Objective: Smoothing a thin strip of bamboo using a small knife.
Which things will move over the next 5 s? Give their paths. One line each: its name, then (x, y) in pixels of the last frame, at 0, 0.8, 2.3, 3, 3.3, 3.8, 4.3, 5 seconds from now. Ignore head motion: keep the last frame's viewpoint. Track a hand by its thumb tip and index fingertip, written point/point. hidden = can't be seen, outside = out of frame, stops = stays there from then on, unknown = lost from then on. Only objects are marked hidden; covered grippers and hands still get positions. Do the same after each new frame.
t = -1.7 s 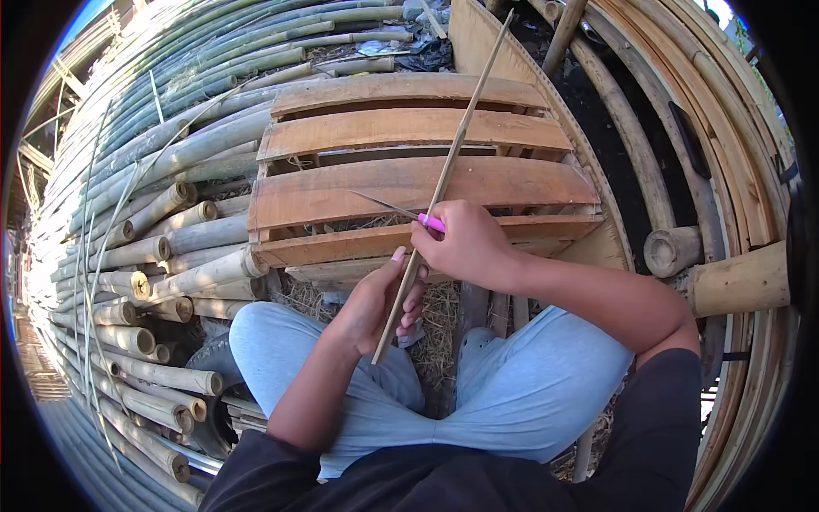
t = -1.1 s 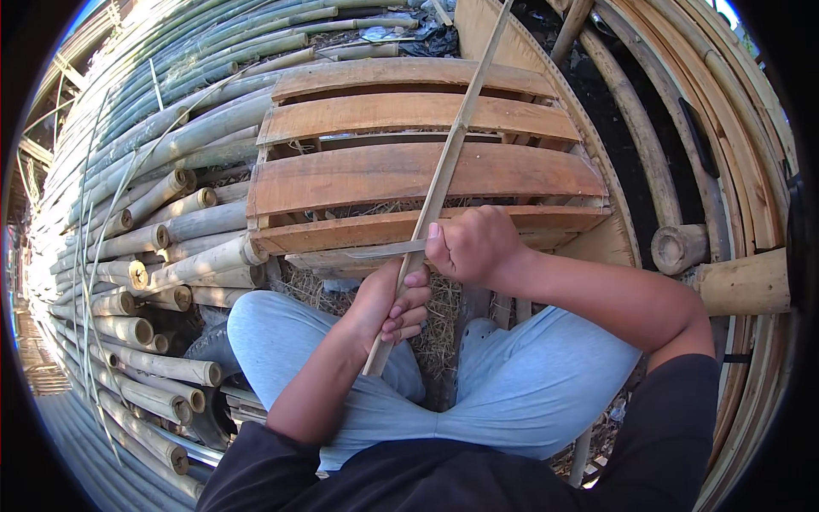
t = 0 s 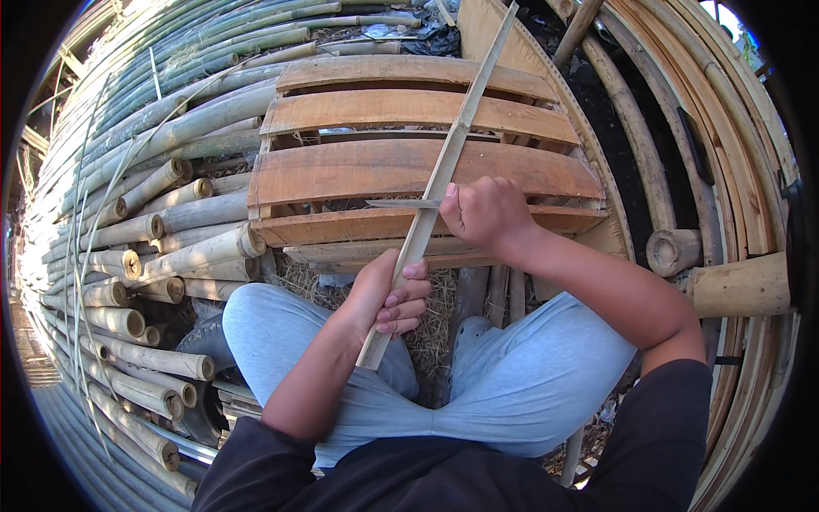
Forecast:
thin bamboo strip: (440, 176) (439, 174) (439, 171) (440, 177) (438, 178) (404, 168) (421, 169) (419, 168)
small knife with pink handle: (436, 205) (440, 185) (443, 186) (446, 184) (432, 209) (478, 168) (436, 218) (419, 243)
right hand: (451, 188)/(469, 210) (449, 181)/(471, 210) (454, 170)/(472, 193) (453, 176)/(472, 197) (446, 194)/(469, 216) (489, 148)/(502, 189) (451, 197)/(472, 227) (429, 224)/(451, 241)

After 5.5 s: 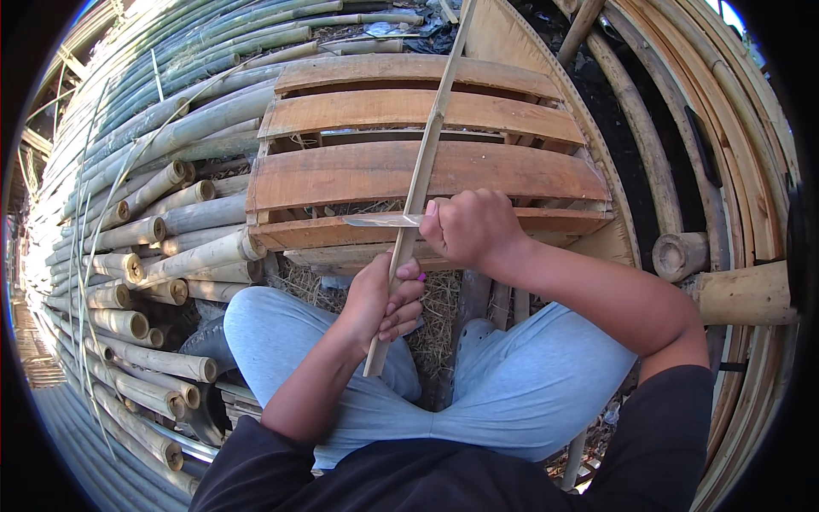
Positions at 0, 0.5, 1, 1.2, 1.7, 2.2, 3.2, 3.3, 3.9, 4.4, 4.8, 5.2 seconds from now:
small knife with pink handle: (418, 220) (421, 201) (413, 233) (421, 204) (418, 225) (425, 197) (438, 176) (437, 178) (428, 199) (419, 201) (410, 231) (412, 227)
right hand: (430, 206)/(454, 227) (433, 189)/(456, 214) (429, 208)/(455, 228) (434, 192)/(458, 217) (430, 205)/(456, 228) (436, 191)/(458, 216) (441, 176)/(464, 200) (441, 175)/(463, 200) (435, 186)/(458, 211) (434, 190)/(458, 215) (425, 216)/(453, 241) (432, 196)/(458, 222)

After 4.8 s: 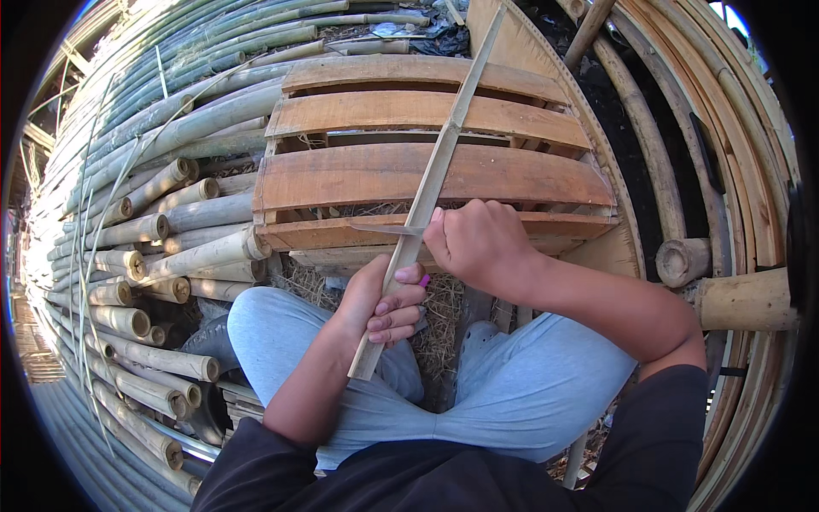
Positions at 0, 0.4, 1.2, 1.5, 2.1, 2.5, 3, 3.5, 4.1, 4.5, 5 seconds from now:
small knife with pink handle: (420, 232) (422, 228) (433, 198) (434, 196) (426, 224) (442, 184) (431, 195) (420, 220) (438, 192) (423, 209) (438, 181)
right hand: (436, 217)/(463, 242) (444, 197)/(469, 223) (442, 193)/(465, 217) (447, 193)/(472, 217) (440, 208)/(465, 229) (451, 183)/(474, 208) (443, 190)/(469, 217) (439, 198)/(466, 225) (450, 182)/(473, 209) (445, 187)/(469, 213) (452, 171)/(474, 198)

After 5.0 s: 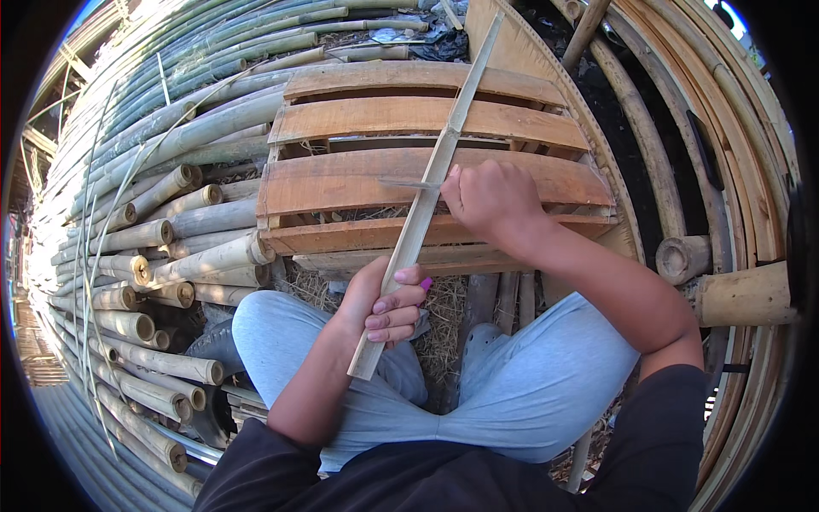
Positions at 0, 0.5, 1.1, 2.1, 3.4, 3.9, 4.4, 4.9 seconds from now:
thin bamboo strip: (428, 184) (429, 184) (437, 181) (430, 183) (406, 169) (401, 165) stops
small knife with pink handle: (438, 187) (419, 232) (443, 191) (432, 220) (520, 135) (500, 172) (499, 187) (449, 189)
right hand: (450, 176)/(473, 202) (437, 213)/(463, 237) (455, 179)/(475, 203) (447, 195)/(471, 218) (528, 121)/(539, 155) (510, 167)/(520, 184) (510, 177)/(531, 198) (462, 193)/(479, 204)

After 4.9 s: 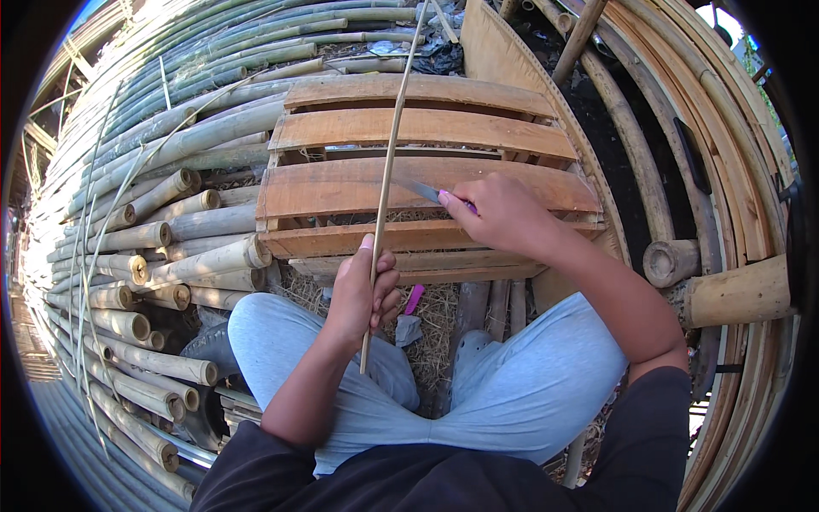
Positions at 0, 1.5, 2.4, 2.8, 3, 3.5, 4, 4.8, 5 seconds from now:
thin bamboo strip: (388, 173) (427, 188) (425, 190) (421, 192) (423, 195) (421, 193) stops
small knife with pink handle: (438, 196) (410, 246) (412, 241) (417, 225) (438, 181) (441, 170) (435, 179) (435, 178) (420, 216)
left hand: (366, 234)/(382, 269) (399, 250)/(411, 283) (397, 250)/(409, 282) (395, 253)/(405, 283) (394, 249)/(404, 279) (392, 250)/(400, 279) (388, 250)/(394, 281) (388, 256)/(385, 276) (388, 256)/(385, 276)
right hand: (450, 200)/(466, 211) (434, 256)/(443, 251) (438, 240)/(444, 237) (440, 229)/(446, 227) (450, 191)/(460, 191) (460, 182)/(464, 180) (451, 194)/(457, 193) (451, 197)/(458, 196) (445, 230)/(448, 225)

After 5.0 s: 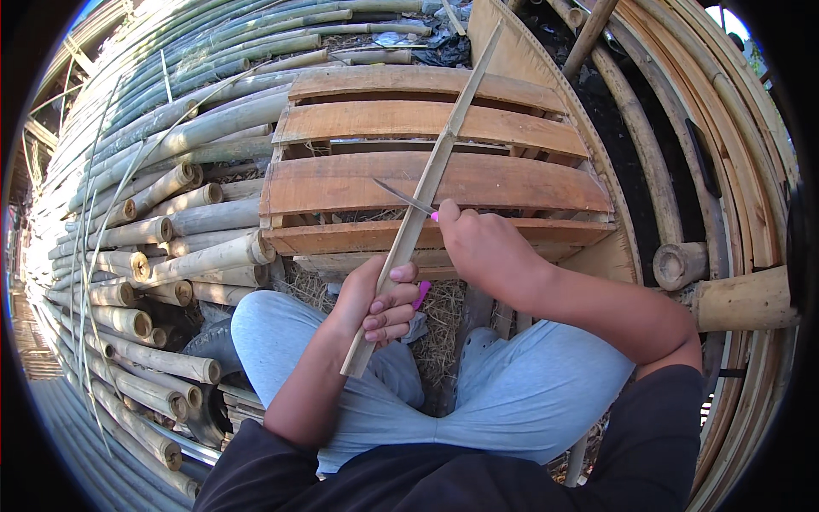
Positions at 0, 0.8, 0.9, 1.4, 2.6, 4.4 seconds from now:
thin bamboo strip: (427, 188) (425, 190) (426, 188) (425, 192) (422, 188) (430, 210)
small knife with pink handle: (430, 212) (449, 182) (446, 187) (442, 198) (452, 193) (449, 168)
left hand: (397, 254)/(394, 276) (395, 254)/(391, 273) (395, 254)/(390, 274) (398, 255)/(391, 274) (395, 254)/(388, 271) (401, 244)/(416, 279)
right hand: (455, 227)/(459, 222) (468, 207)/(476, 205) (465, 210)/(473, 208) (463, 210)/(473, 207) (470, 216)/(476, 211) (450, 186)/(462, 195)

